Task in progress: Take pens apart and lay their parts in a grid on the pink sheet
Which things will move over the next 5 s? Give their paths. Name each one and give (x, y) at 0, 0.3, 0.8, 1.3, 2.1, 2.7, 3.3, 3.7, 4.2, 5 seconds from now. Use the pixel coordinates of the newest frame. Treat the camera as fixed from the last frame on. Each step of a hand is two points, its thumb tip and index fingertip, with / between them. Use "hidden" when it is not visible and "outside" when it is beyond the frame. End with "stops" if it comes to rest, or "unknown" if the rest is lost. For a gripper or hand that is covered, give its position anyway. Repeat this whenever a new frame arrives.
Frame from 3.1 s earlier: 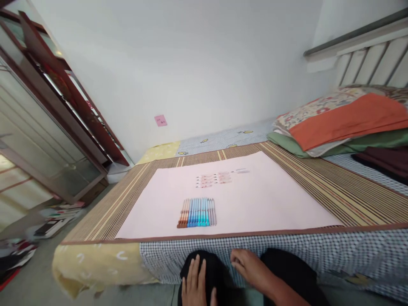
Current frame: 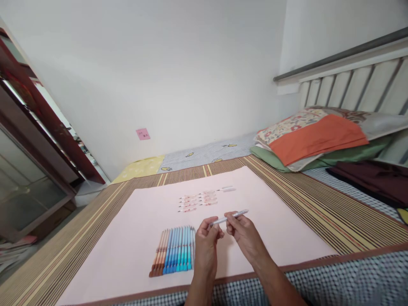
light grey pen barrel: (232, 216) (231, 207) (228, 211) (225, 213) (226, 214) (227, 213) (225, 215) (226, 215) (237, 213) (238, 210)
left hand: (218, 222)/(216, 218) (217, 212)/(216, 213) (214, 213)/(215, 212) (203, 210)/(211, 217) (207, 212)/(214, 221) (213, 215)/(213, 220) (206, 211)/(213, 221) (207, 213)/(212, 224) (205, 214)/(209, 225) (202, 214)/(204, 222)
right hand: (228, 213)/(226, 217) (224, 205)/(225, 211) (221, 209)/(223, 216) (217, 211)/(219, 218) (219, 211)/(221, 217) (220, 211)/(221, 216) (220, 212)/(221, 217) (220, 212)/(221, 216) (235, 206)/(232, 210) (234, 207)/(236, 209)

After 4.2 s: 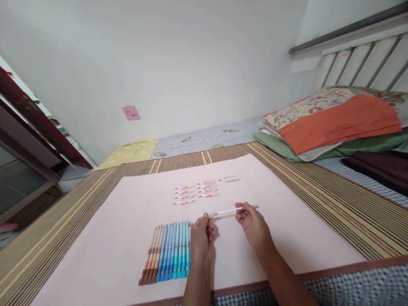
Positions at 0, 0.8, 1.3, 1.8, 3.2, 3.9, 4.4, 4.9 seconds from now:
light grey pen barrel: (244, 208) (246, 205) (212, 233) (215, 242) (224, 247) stops
white pen refill with grey tip: (222, 212) (217, 205) (212, 200) (217, 205) (237, 198) (237, 179) stops
left hand: (207, 211)/(210, 222) (202, 209)/(205, 218) (197, 211)/(200, 214) (204, 210)/(205, 218) (221, 216)/(222, 219) stops
right hand: (243, 202)/(238, 205) (243, 202)/(243, 204) (207, 234)/(215, 232) (219, 219)/(218, 222) (241, 200)/(235, 199) (240, 183)/(239, 181) stops

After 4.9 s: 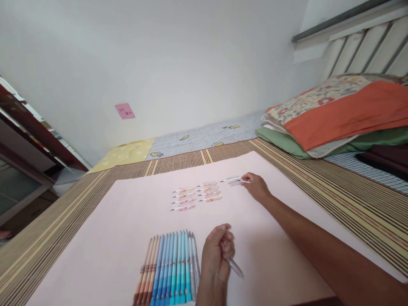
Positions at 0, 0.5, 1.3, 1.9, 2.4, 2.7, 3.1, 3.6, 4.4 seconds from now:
white pen refill with grey tip: (241, 180) (240, 180) (237, 189) (235, 187) stops

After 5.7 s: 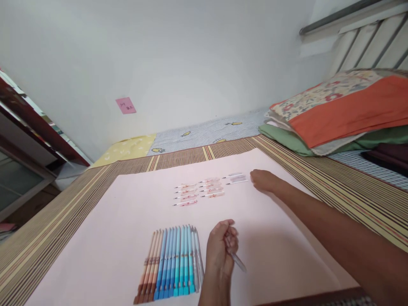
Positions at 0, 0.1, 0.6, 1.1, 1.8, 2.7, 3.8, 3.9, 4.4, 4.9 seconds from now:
right hand: (257, 183)/(254, 183) (256, 183)/(254, 182) (254, 179)/(251, 179) (251, 178)/(249, 179) (249, 177)/(247, 179) (250, 177)/(246, 175) (242, 182)/(246, 181) (243, 182)/(246, 180) (247, 181)/(251, 183) (245, 181)/(249, 184)

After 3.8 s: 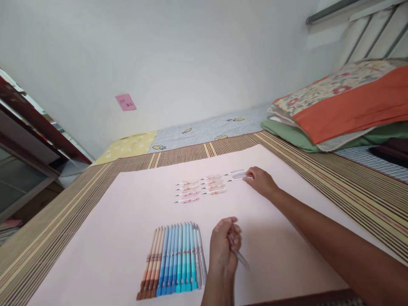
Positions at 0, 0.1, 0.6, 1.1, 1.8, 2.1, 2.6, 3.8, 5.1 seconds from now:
light grey pen barrel: (238, 253) (238, 253) (238, 253) (237, 252) (235, 245) (238, 242) (246, 181) (244, 178) (243, 177)
left hand: (233, 217)/(235, 221) (233, 217)/(235, 221) (233, 217)/(235, 221) (233, 217)/(235, 221) (222, 214)/(225, 214) (221, 214)/(224, 213) (222, 214)/(226, 213) stops
right hand: (245, 178)/(248, 177) (245, 178)/(248, 177) (249, 178)/(254, 180) (247, 178)/(252, 181) (243, 250)/(245, 244) (242, 243)/(243, 248) (252, 180)/(249, 182) (250, 179)/(248, 177) (245, 179)/(248, 177)

